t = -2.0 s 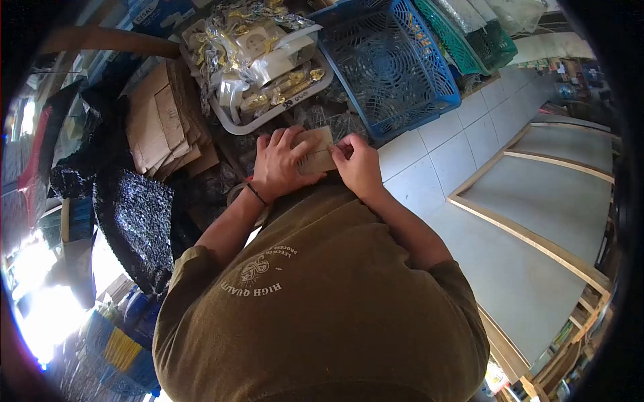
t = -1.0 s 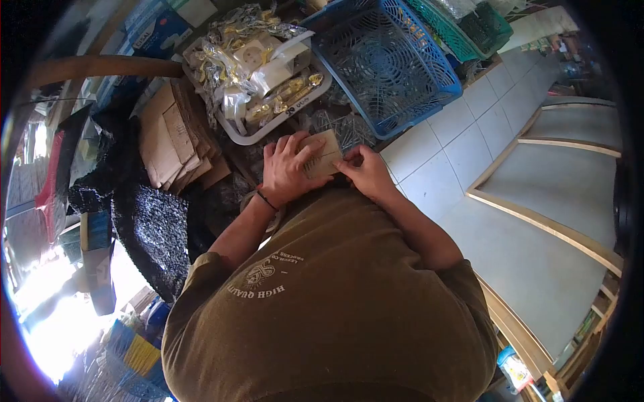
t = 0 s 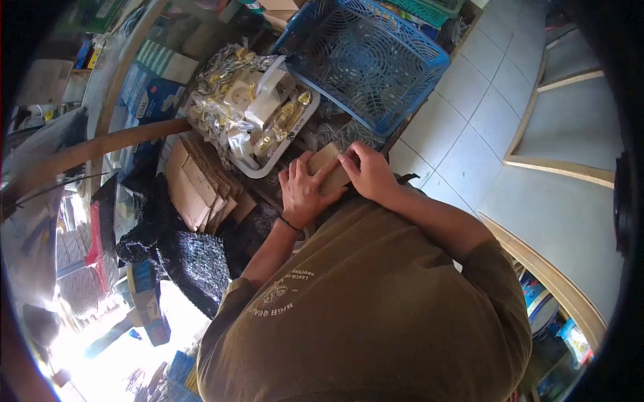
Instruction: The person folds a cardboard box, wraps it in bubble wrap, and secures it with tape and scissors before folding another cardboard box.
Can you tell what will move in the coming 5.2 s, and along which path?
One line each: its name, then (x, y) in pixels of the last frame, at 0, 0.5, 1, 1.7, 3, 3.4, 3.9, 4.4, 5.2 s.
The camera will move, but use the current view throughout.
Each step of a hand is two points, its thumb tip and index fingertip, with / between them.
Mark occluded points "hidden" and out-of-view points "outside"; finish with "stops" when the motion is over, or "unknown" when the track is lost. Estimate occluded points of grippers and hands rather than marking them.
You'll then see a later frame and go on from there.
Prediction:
small cardboard box: (328, 169) (331, 168) (331, 168) (333, 169) (306, 228) (292, 245) (299, 209) (323, 158) (295, 217)
left hand: (341, 191)/(338, 158) (341, 190)/(339, 157) (340, 191)/(337, 157) (339, 190)/(326, 153) (261, 256)/(270, 221) (288, 277)/(277, 243) (287, 259)/(285, 217) (325, 197)/(291, 176) (241, 272)/(216, 276)
right hand: (341, 156)/(352, 157) (344, 153)/(353, 157) (342, 151)/(351, 160) (343, 169)/(353, 165) (322, 234)/(324, 204) (309, 255)/(312, 204) (332, 200)/(317, 143) (381, 115)/(368, 106) (300, 203)/(298, 195)

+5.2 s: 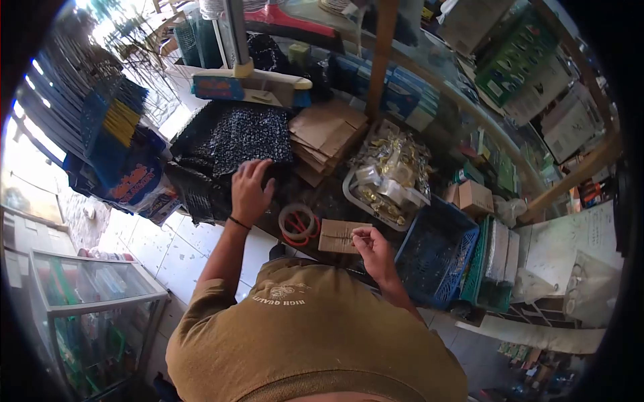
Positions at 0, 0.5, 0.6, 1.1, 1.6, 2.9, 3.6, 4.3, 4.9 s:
black bubble wrap sheet: (247, 139) (234, 129) (235, 132) (263, 203) (327, 222) (428, 240) (424, 246) (414, 248) (424, 250)
roll of tape: (296, 221) (296, 221) (296, 221) hidden hidden (297, 221) (274, 208) (272, 206) (269, 203)
red-handled scissors: (300, 232) (300, 232) (300, 232) (300, 232) (300, 232) (300, 232) (300, 232) (296, 213) (293, 210)
left hand: (274, 184)/(271, 160) (247, 144)/(246, 140) (239, 148)/(238, 145) (279, 278)/(282, 275) (254, 227)/(250, 216) (290, 223)/(288, 233) (271, 195)/(269, 201) (305, 218)/(273, 192) (304, 222)/(283, 196)
right hand: (355, 237)/(355, 233) (341, 218)/(340, 214) (341, 219)/(338, 218) (298, 205)/(279, 217) (393, 198)/(394, 188) (472, 257)/(476, 247) (461, 267)/(467, 258) (462, 262)/(462, 249) (463, 264)/(462, 250)

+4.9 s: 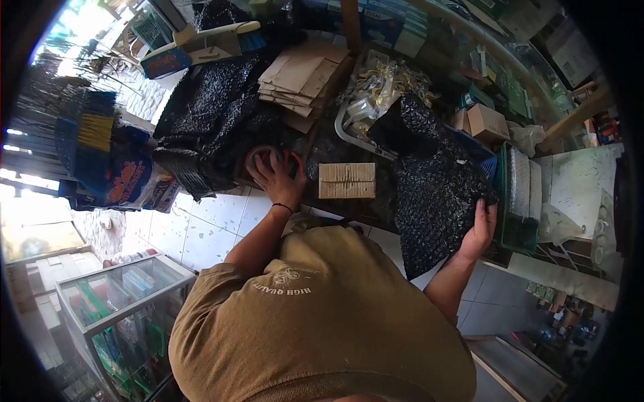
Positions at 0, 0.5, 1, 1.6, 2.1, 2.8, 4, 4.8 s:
black bubble wrap sheet: (436, 186) (442, 196) (394, 223) (345, 218) (301, 205) (300, 207) (342, 244) (319, 177)
red-handled scissors: (290, 163) (280, 161) (267, 162) stops
left hand: (302, 173)/(272, 150) (289, 177)/(271, 156) (363, 225)/(359, 186) (304, 231)/(317, 219) (258, 257)/(271, 219) (268, 218)/(268, 218) (316, 276)/(314, 260) (297, 175)/(301, 175)
right hand: (482, 201)/(479, 184) (471, 204)/(474, 179) (435, 265)/(422, 249) (399, 204)/(379, 197) (329, 242)/(327, 227) (347, 238)/(365, 220) (375, 254)/(368, 246) (376, 191)/(370, 155)

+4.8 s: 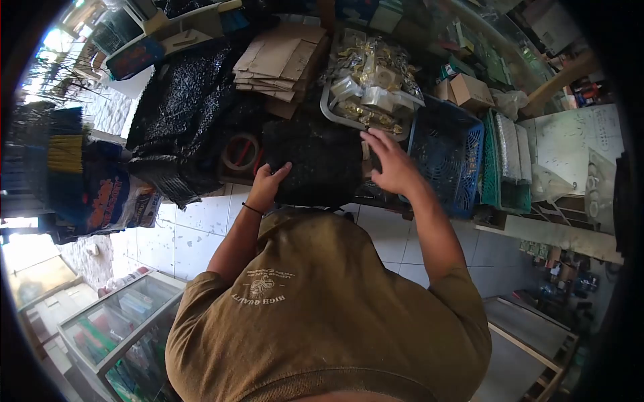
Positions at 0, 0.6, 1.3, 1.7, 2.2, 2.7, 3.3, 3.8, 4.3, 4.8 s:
small cardboard box: (366, 161) (387, 152) (323, 150) (325, 151) (324, 150) (318, 182) (332, 169) (327, 164) (330, 161) (338, 158)
black bubble wrap sheet: (312, 163) (324, 161) (308, 119) (309, 118) (328, 122) (312, 215) (325, 196) (326, 193) (324, 189) (331, 186)
left hand: (289, 163)/(291, 164) (288, 149)/(295, 152) (293, 130)/(310, 135) (283, 137)/(308, 134) (290, 147)/(304, 128) (278, 171)/(304, 162) (312, 165)/(307, 137) (303, 163)/(297, 130) (309, 158)/(305, 130) (314, 149)/(307, 137)
right hand: (374, 169)/(364, 133) (398, 181)/(404, 135) (341, 179)/(344, 131) (340, 182)/(344, 139) (353, 164)/(383, 136) (354, 178)/(346, 176) (359, 172)/(361, 172) (360, 156)/(362, 155) (361, 156)/(354, 152) (368, 150)/(355, 149)

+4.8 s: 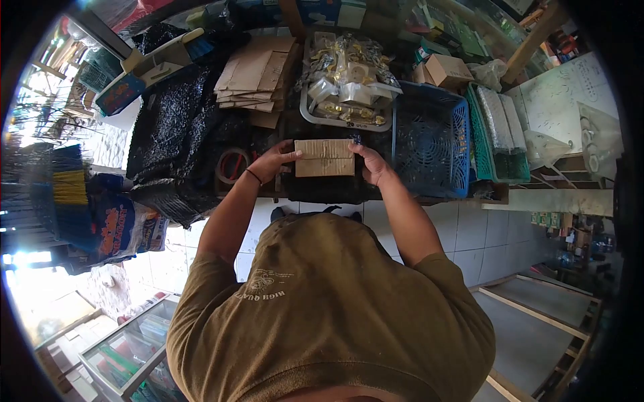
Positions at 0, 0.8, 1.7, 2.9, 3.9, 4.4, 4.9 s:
black bubble wrap sheet: (322, 186) (322, 188) (327, 186) (330, 184) (330, 153) (327, 167) (328, 167)
left hand: (300, 152)/(293, 143) (295, 179)/(300, 136) (305, 171)/(310, 134) (316, 174)/(320, 146) (317, 177)/(321, 162) (306, 193)/(317, 181) (314, 186)/(322, 175)
right hand: (351, 145)/(341, 146) (348, 182)/(355, 139) (354, 175)/(358, 135) (347, 175)/(354, 153) (347, 176)/(349, 165) (345, 197)/(345, 190) (348, 180)/(342, 165)

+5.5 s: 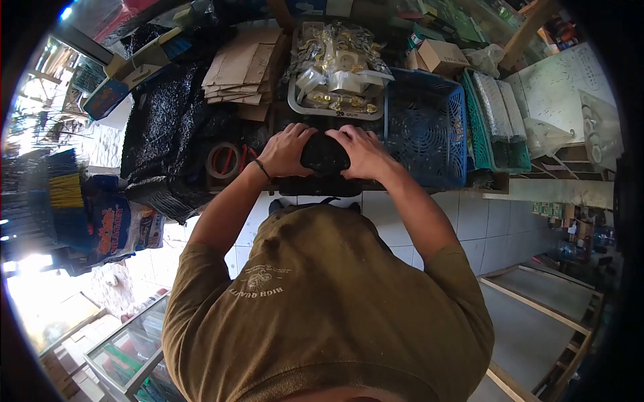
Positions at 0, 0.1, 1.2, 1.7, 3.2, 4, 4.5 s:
left hand: (309, 171)/(316, 129) (310, 167)/(318, 125) (295, 165)/(297, 145) (283, 168)/(271, 136) (300, 175)/(305, 158) (298, 154)/(310, 136) (295, 178)/(300, 172)
right hand: (345, 173)/(329, 133) (347, 170)/(331, 130) (338, 173)/(328, 158) (342, 171)/(329, 159) (338, 186)/(332, 168) (341, 164)/(341, 126) (335, 182)/(335, 164)

